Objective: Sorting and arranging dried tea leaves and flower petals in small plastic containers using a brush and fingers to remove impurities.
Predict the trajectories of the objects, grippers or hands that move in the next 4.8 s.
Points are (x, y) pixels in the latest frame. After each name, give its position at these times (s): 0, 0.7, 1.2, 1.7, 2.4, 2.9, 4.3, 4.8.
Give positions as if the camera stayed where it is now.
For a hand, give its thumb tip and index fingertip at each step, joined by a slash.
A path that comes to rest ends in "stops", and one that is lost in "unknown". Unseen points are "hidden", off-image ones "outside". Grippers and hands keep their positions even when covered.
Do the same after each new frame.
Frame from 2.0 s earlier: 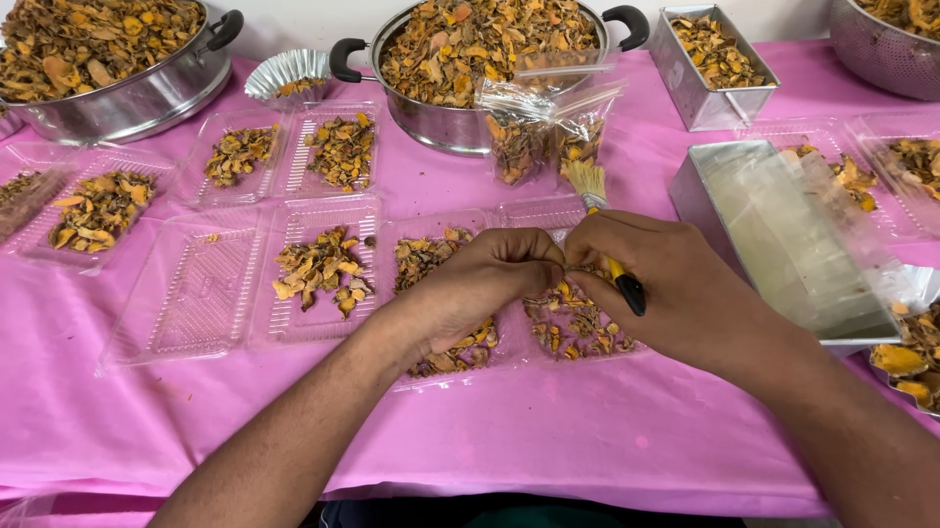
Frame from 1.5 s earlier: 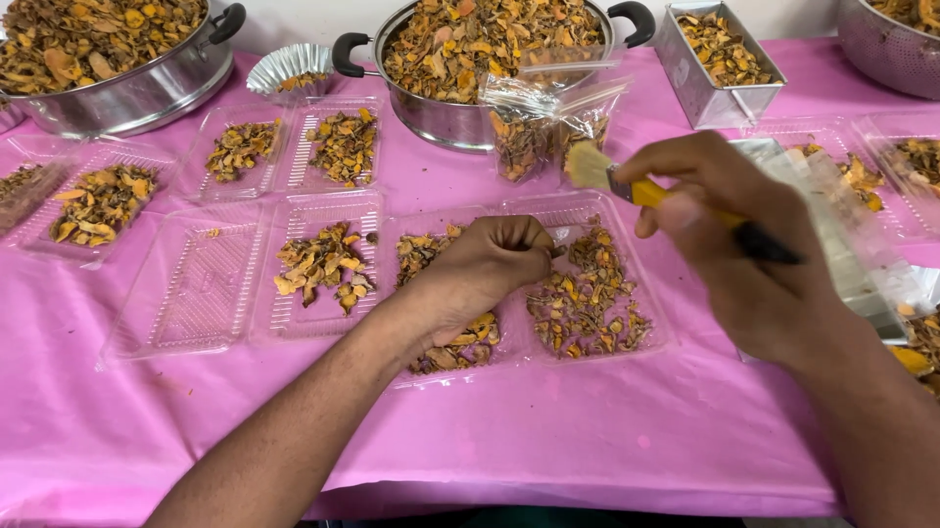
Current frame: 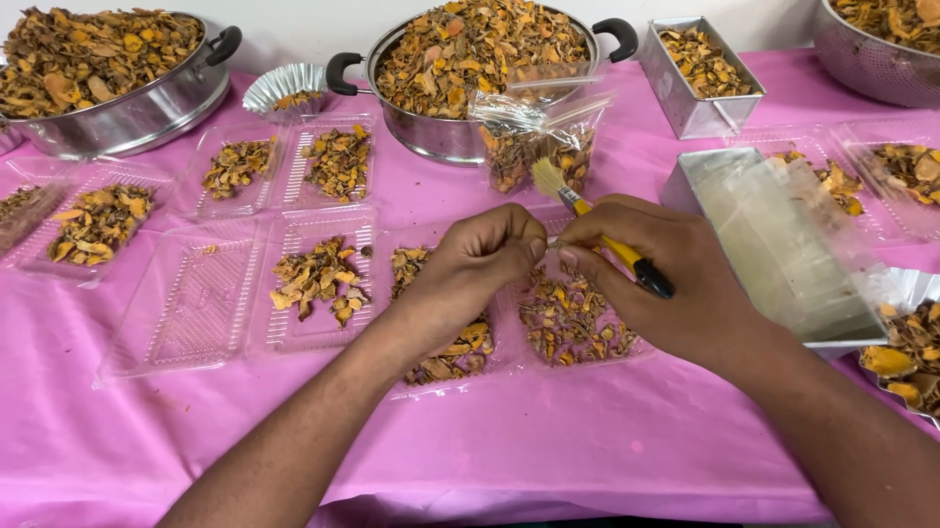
yellow-handled brush: (602, 229) (639, 269) (616, 230) (591, 243) (613, 237) (606, 242) (618, 261) (596, 228)
small dried petal piece: (552, 243) (515, 217) hidden hidden hidden hidden hidden hidden
small dried petal piece: hidden hidden hidden hidden (558, 255) (548, 263) (520, 219) (548, 247)
left hand: (538, 248)/(542, 258) (520, 235)/(519, 243) (445, 206)/(449, 202) (316, 229)/(289, 211) (536, 246)/(542, 249) (545, 270)/(547, 278) (511, 231)/(516, 239) (542, 246)/(553, 263)
right hand: (564, 253)/(561, 251) (614, 266)/(594, 247) (595, 237)/(576, 243) (607, 296)/(541, 273) (574, 255)/(561, 249) (565, 270)/(552, 264) (605, 235)/(583, 255) (561, 253)/(555, 245)

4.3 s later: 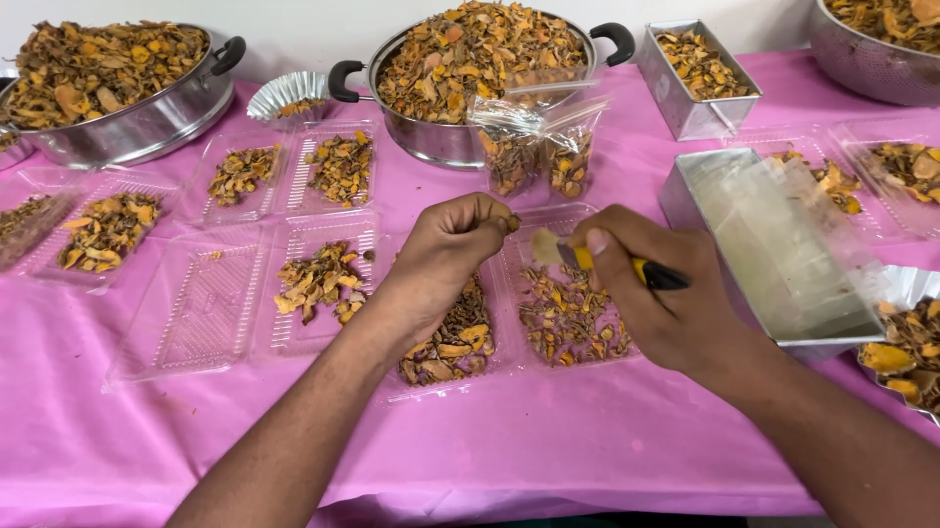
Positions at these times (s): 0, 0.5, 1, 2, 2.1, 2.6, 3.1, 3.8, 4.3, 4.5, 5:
yellow-handled brush: (608, 261) (585, 230) (596, 240) (614, 229) (647, 235) (630, 276) (637, 206) (642, 221) (641, 224) (644, 214) (639, 230)
small dried petal piece: (513, 221) (540, 249) (546, 244) (527, 236) (517, 229) (517, 227) hidden hidden hidden hidden hidden
left hand: (505, 233)/(509, 241) (534, 248)/(546, 265) (537, 257)/(533, 267) (515, 256)/(518, 261) (513, 246)/(504, 251) (514, 244)/(509, 251) (448, 238)/(443, 198) (299, 231)/(310, 219) (269, 261)/(274, 259) (335, 243)/(341, 256) (472, 256)/(477, 224)
right hand: (594, 236)/(574, 256) (552, 254)/(546, 246) (550, 243)/(554, 258) (591, 215)/(574, 206) (627, 220)/(613, 183) (606, 258)/(585, 253) (620, 210)/(587, 210) (641, 272)/(595, 236) (643, 274)/(589, 238) (641, 275)/(593, 235) (634, 294)/(597, 257)

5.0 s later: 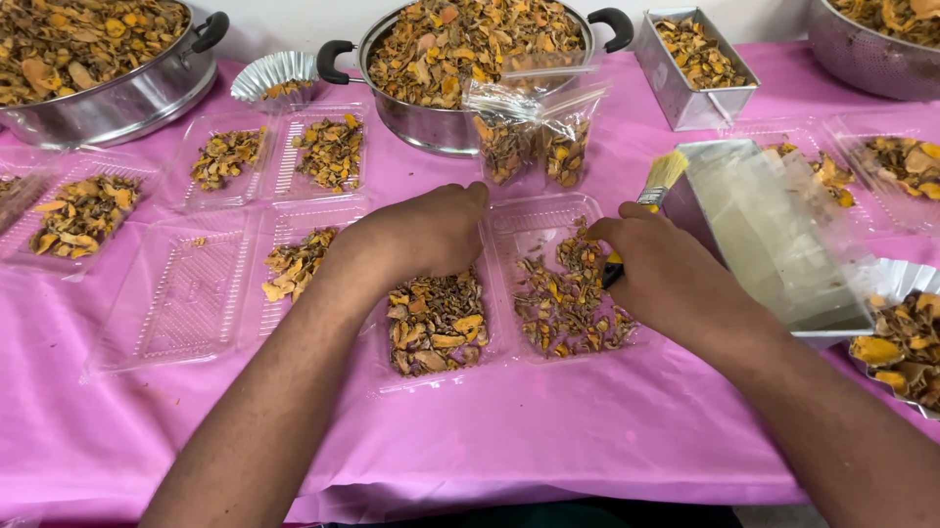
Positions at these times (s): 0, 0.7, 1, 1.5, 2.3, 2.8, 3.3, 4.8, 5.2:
yellow-handled brush: (640, 219) (624, 217) (630, 236) (584, 272) (618, 221) (624, 211) (619, 213) (630, 249) (588, 210)
open clear clamshell container of dried bits: (501, 287) (495, 278) (496, 277) (497, 265) stops
small orange dried petal piece: hidden hidden hidden hidden (561, 244) (559, 227) (554, 224) (525, 201) (546, 225)
left hand: (471, 242)/(476, 210) (441, 223)/(488, 187) (485, 232)/(472, 246) (467, 231)/(476, 220) (537, 253)/(537, 268) (550, 238)/(564, 247) (542, 237)/(537, 242) (522, 211)/(501, 225) (536, 234)/(519, 240)
right hand: (633, 283)/(597, 246) (636, 267)/(572, 230) (640, 279)/(587, 278) (638, 316)/(534, 303) (577, 254)/(569, 254) (569, 232)/(573, 236) (570, 218)/(570, 238) (601, 225)/(572, 248) (565, 233)/(545, 217)

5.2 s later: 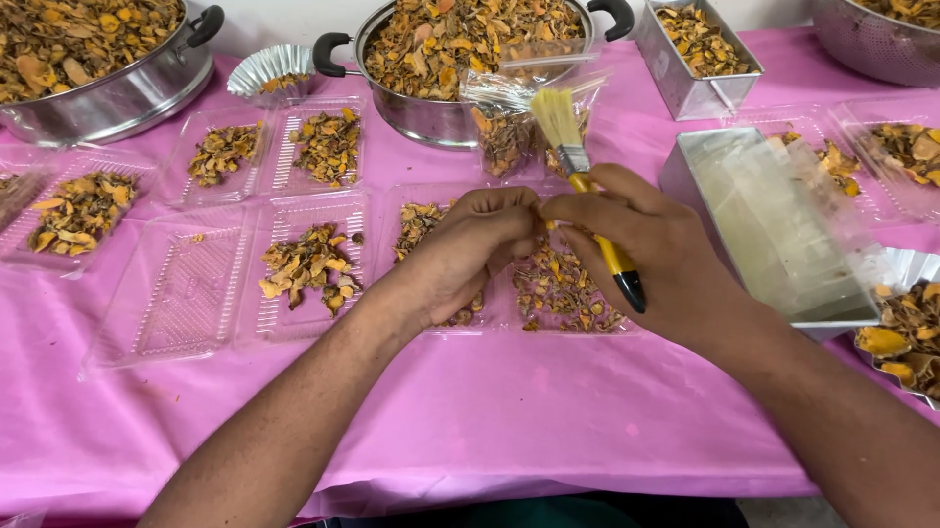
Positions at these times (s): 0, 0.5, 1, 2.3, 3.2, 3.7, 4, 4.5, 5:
yellow-handled brush: (590, 205) (624, 197) (628, 199) (581, 245) (549, 269) (583, 233) (603, 219) (605, 218) (669, 211)
thin dried leaf fragment: hidden hidden hidden hidden hidden (538, 243) (551, 229) (550, 229) (532, 212)
left hand: (538, 231)/(521, 237) (558, 213)/(558, 236) (544, 224)/(535, 236) (366, 200)/(340, 214) (394, 202)/(393, 135) (485, 227)/(499, 206) (538, 235)/(548, 244) (542, 235)/(552, 238) (519, 220)/(503, 226)
right hand: (567, 229)/(547, 213) (569, 213)/(564, 197) (573, 202)/(569, 193) (566, 265)/(540, 273) (579, 318)/(524, 325) (546, 258)/(539, 256) (555, 239)/(550, 233) (561, 232)/(561, 228) (631, 201)/(596, 186)

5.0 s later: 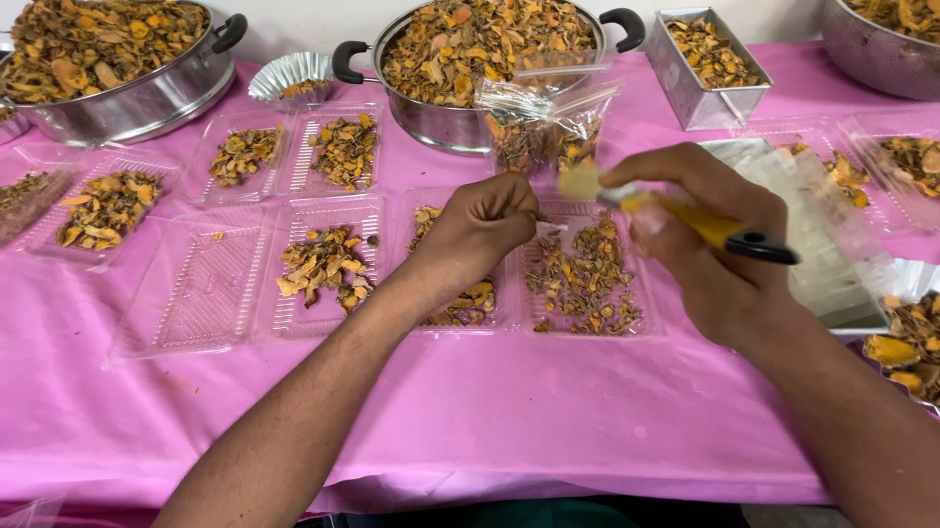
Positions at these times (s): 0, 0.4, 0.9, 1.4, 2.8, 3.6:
yellow-handled brush: (676, 217) (646, 247) (627, 210) (625, 214) (612, 237) (568, 265)
thin dried leaf fragment: (542, 217) (532, 204) (553, 218) (561, 227) hidden hidden
left hand: (530, 224)/(514, 229) (524, 210)/(530, 219) (538, 223)/(538, 229) (548, 223)/(539, 245) (333, 231)/(338, 224) (541, 197)/(532, 208)
right hand: (639, 207)/(606, 192) (635, 263)/(593, 239) (609, 220)/(590, 215) (590, 212)/(579, 196) (618, 286)/(574, 257) (540, 335)/(528, 293)

